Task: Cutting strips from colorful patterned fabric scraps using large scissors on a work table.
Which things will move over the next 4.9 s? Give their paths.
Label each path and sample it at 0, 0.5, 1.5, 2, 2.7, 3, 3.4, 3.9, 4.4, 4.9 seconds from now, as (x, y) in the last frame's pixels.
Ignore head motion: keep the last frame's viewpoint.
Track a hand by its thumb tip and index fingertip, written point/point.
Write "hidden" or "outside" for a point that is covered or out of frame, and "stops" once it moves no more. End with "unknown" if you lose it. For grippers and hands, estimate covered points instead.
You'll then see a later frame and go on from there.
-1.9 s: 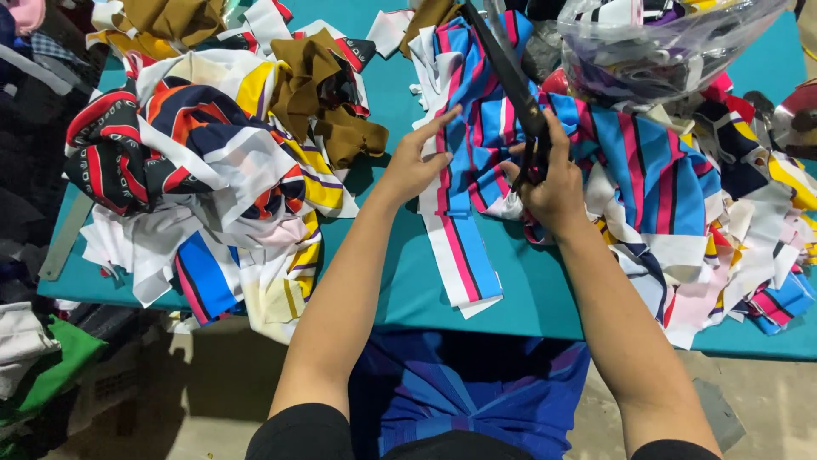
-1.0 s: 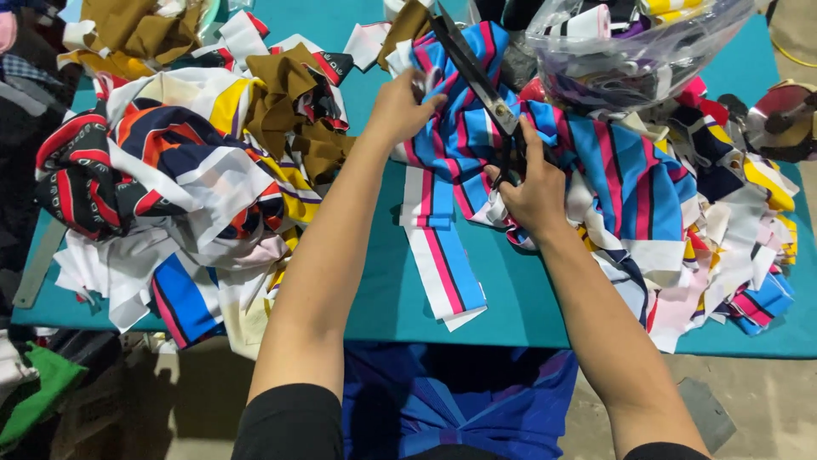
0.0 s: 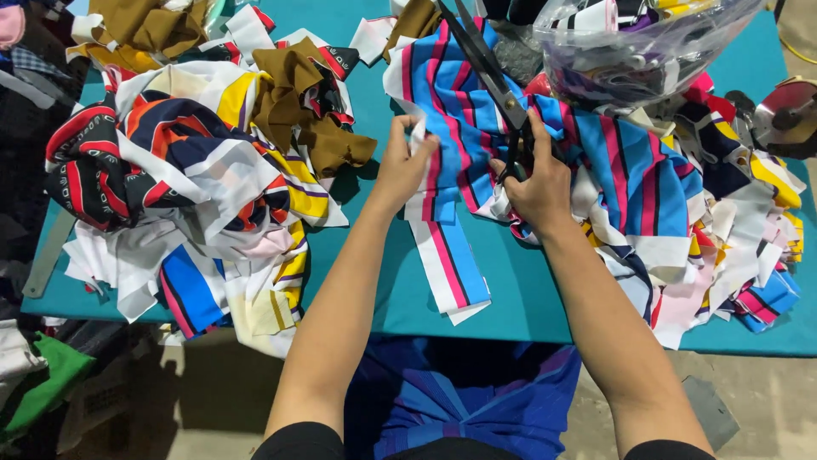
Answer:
large black scissors: (508, 102) (525, 105) (513, 104) (518, 105) (479, 95) (469, 62) (475, 70) (478, 108) (485, 155) (508, 238)
blue and pink striped fabric: (490, 130) (497, 128) (493, 131) (500, 133) (488, 138) (488, 146) (490, 152) (491, 148) (502, 142) (506, 144)
left hand: (435, 139)/(423, 126) (439, 152)/(452, 121) (452, 160)/(462, 134) (449, 161)/(480, 142) (450, 164)/(468, 140) (456, 155)/(468, 149) (435, 169)/(467, 158) (452, 160)/(470, 154) (445, 147)/(465, 140) (452, 158)/(461, 119)
right hand: (492, 163)/(529, 109) (495, 157)/(545, 117) (501, 165)/(536, 115) (504, 163)/(542, 112) (483, 157)/(502, 97) (448, 127)/(476, 59) (470, 133)/(475, 72) (499, 158)/(506, 97) (496, 223)/(491, 182) (532, 288)/(513, 264)

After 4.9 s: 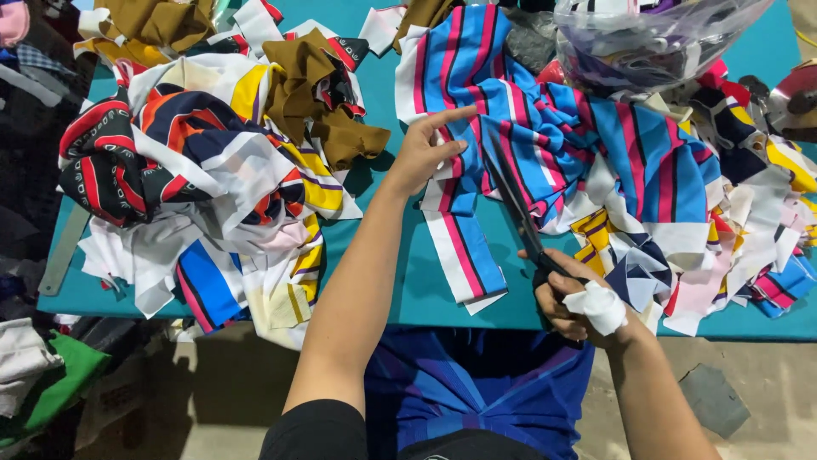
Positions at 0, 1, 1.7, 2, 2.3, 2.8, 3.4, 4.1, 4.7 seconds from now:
large black scissors: (525, 224) (494, 204) stops
left hand: (468, 144)/(477, 104) (478, 155)/(472, 95) (487, 161)/(473, 99) (486, 161)/(474, 97) (475, 135)/(471, 96) (480, 147)/(470, 92) (485, 154)/(472, 92) (481, 136)/(476, 96) (489, 153)/(468, 84)
right hand: (551, 273)/(530, 249) (498, 253)/(484, 235) (487, 252)/(480, 237) stops

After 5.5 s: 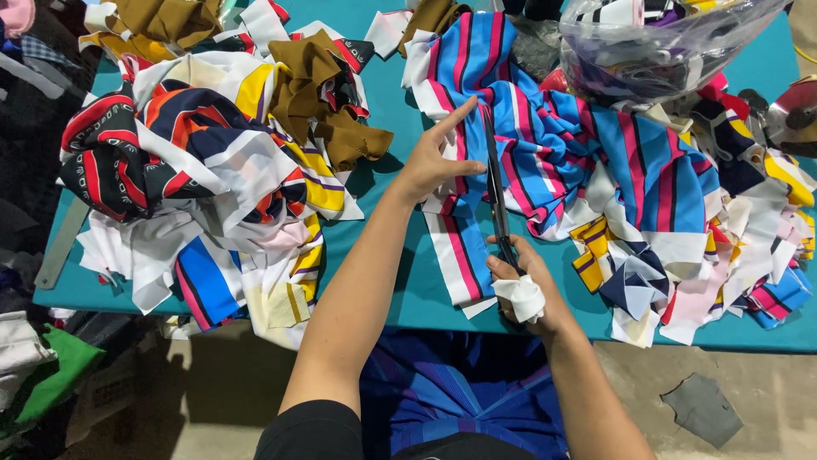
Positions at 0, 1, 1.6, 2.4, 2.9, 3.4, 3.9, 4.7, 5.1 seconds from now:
large black scissors: (497, 204) (534, 229) (559, 123) (578, 197) (519, 111) (546, 111) (548, 111) (543, 108) (537, 117)
blue and pink striped fabric: (523, 130) (521, 129) (518, 130) (520, 151) (512, 143) (527, 143) (529, 134) (517, 138) (521, 149)
left hand: (493, 168)/(476, 94) (445, 104)/(456, 89) (450, 111)/(453, 91) (457, 136)/(462, 103) (445, 138)/(463, 115) (438, 110)/(436, 83) (437, 23)/(447, 3) (457, 145)/(443, 135) (466, 172)/(493, 147)
right hand: (487, 256)/(483, 242) (523, 302)/(541, 257) (513, 186)/(558, 143) (565, 257)/(595, 209) (503, 166)/(538, 123) (523, 163)/(562, 124) (525, 161)/(567, 124) (524, 163)/(564, 124) (518, 167)/(559, 128)

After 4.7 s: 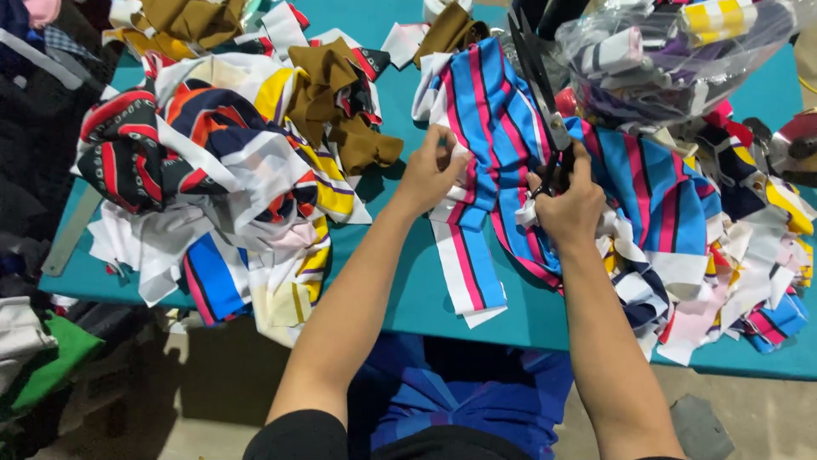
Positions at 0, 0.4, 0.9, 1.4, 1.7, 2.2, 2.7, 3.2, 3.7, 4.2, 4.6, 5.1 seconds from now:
large black scissors: (553, 125) (547, 133) (546, 140) (528, 136) (531, 136) (540, 132) (536, 139) (539, 142) (551, 190) (531, 275) (517, 272) (506, 231)
blue and pink striped fabric: (526, 153) (530, 164) (527, 164) (522, 163) (521, 162) (526, 157) (528, 163) (523, 163) (529, 162) (542, 167) stops
left hand: (467, 156)/(454, 146) (475, 184)/(503, 161) (462, 160)/(486, 152) (484, 194)/(503, 170) (473, 160)/(496, 145) (482, 180)/(508, 171) (486, 168)/(509, 155) (492, 188)/(509, 167) (480, 184)/(512, 176) (491, 179)/(503, 159) (489, 184)/(499, 145) (495, 183)/(488, 126)
right hand: (531, 177)/(573, 142) (525, 181)/(567, 145) (516, 184)/(558, 148) (511, 184)/(545, 141) (511, 186)/(547, 141) (519, 181)/(556, 142) (513, 191)/(546, 148) (519, 195)/(553, 153) (562, 238)/(554, 198) (561, 343)/(525, 291) (551, 337)/(519, 291) (516, 292)/(509, 257)

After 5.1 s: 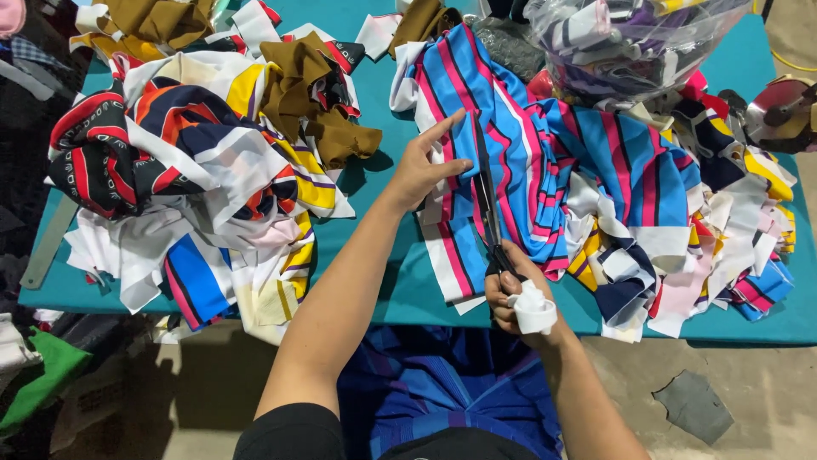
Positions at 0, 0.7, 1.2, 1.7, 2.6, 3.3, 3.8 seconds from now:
large black scissors: (490, 215) (488, 207) (489, 208) (490, 207) (490, 207) (487, 198) (489, 197)
left hand: (474, 166)/(464, 109) (479, 171)/(463, 109) (472, 156)/(464, 108) (480, 174)/(464, 105) (486, 181)/(463, 106) stops
right hand: (504, 275)/(496, 241) (487, 259)/(484, 232) (482, 263)/(483, 238) (486, 260)/(483, 234) (481, 259)/(481, 234) (477, 250)/(475, 223) (477, 247)/(476, 222)

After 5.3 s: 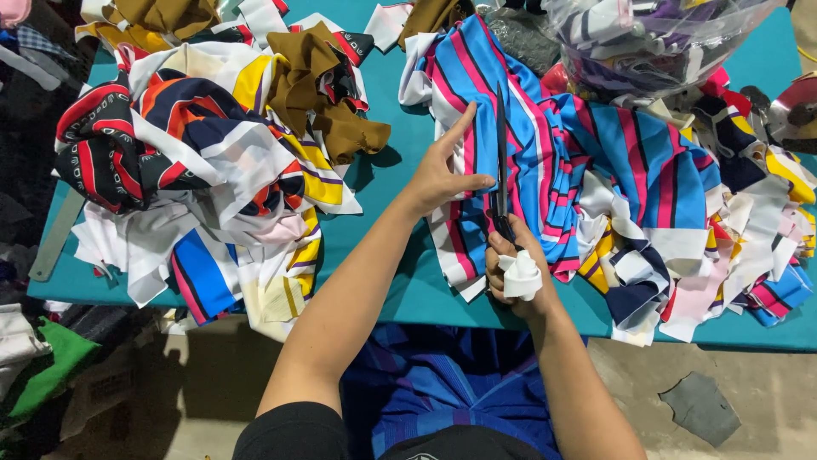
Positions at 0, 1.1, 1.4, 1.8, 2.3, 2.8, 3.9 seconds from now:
large black scissors: (502, 189) (524, 227) (565, 192) (516, 114) (542, 122) (512, 116) (535, 111)
blue and pink striped fabric: (534, 143) (525, 141) (528, 143) (511, 140) (514, 142) (518, 143) (526, 144)
left hand: (495, 184)/(472, 102) (451, 132)/(458, 105) (455, 150)/(457, 101) (459, 137)/(464, 112) (439, 142)/(455, 102) (460, 138)/(476, 120) (463, 145)/(469, 120)
right hand: (493, 230)/(490, 215) (516, 292)/(529, 247) (531, 262)/(575, 201) (493, 174)/(533, 118) (502, 179)/(551, 131) (497, 166)/(537, 119) (516, 157)/(550, 116)

